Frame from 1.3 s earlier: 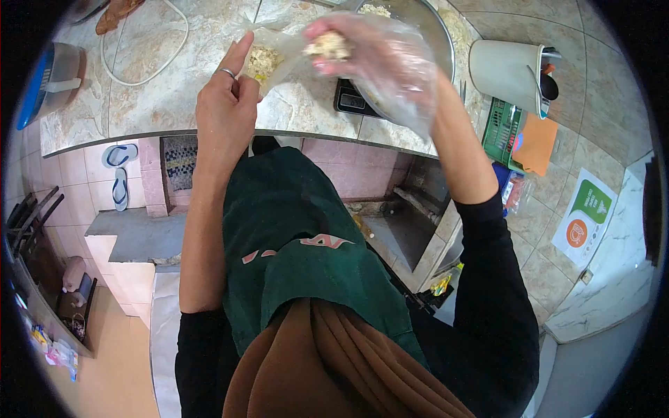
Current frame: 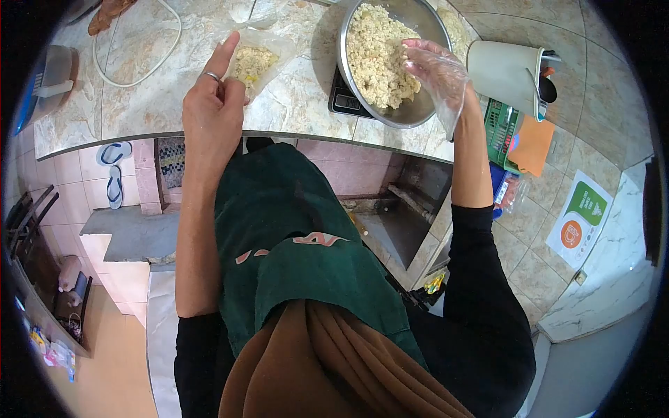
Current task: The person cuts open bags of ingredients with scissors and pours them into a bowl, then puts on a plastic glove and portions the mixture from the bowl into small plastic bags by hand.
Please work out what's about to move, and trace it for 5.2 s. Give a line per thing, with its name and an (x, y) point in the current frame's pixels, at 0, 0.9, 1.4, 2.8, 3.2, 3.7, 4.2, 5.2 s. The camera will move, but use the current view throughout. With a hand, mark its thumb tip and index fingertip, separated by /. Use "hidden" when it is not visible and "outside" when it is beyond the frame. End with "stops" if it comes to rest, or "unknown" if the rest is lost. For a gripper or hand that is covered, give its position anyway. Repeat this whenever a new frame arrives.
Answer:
right hand: (409, 49)/(404, 44) (401, 34)/(373, 29) (347, 29)/(331, 13) (448, 38)/(425, 35) (430, 51)/(425, 42) (457, 55)/(440, 45) (455, 51)/(437, 43) (258, 56)/(256, 45)

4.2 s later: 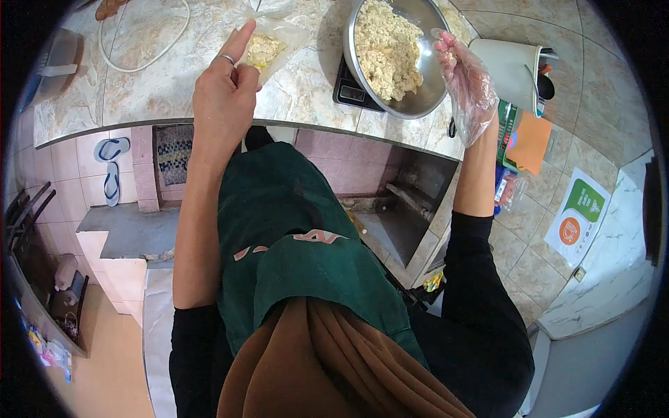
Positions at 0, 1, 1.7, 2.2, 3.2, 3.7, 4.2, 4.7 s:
small plastic bag with a little crumbly mixture: (262, 50) (257, 52) (279, 49) (274, 44) (286, 42) (256, 89) (135, 234) (143, 155)
fuller plastic bag of crumbly mixture: (456, 22) (456, 22) (456, 22) (463, 32) (460, 29) (526, 72) (364, 7) (215, 54)
left hand: (247, 69)/(251, 28) (243, 67)/(246, 25) (247, 59)/(248, 35) (248, 46)/(245, 46) (256, 26)/(259, 30) (229, 39)/(224, 45) (198, 123)/(159, 117) (225, 94)/(192, 48)
right hand: (458, 43)/(441, 36) (271, 39)/(269, 29) (469, 70)/(472, 63) (451, 61)/(454, 45) (490, 40)/(486, 34) (560, 84)/(552, 75) outside (243, 62)/(245, 56)

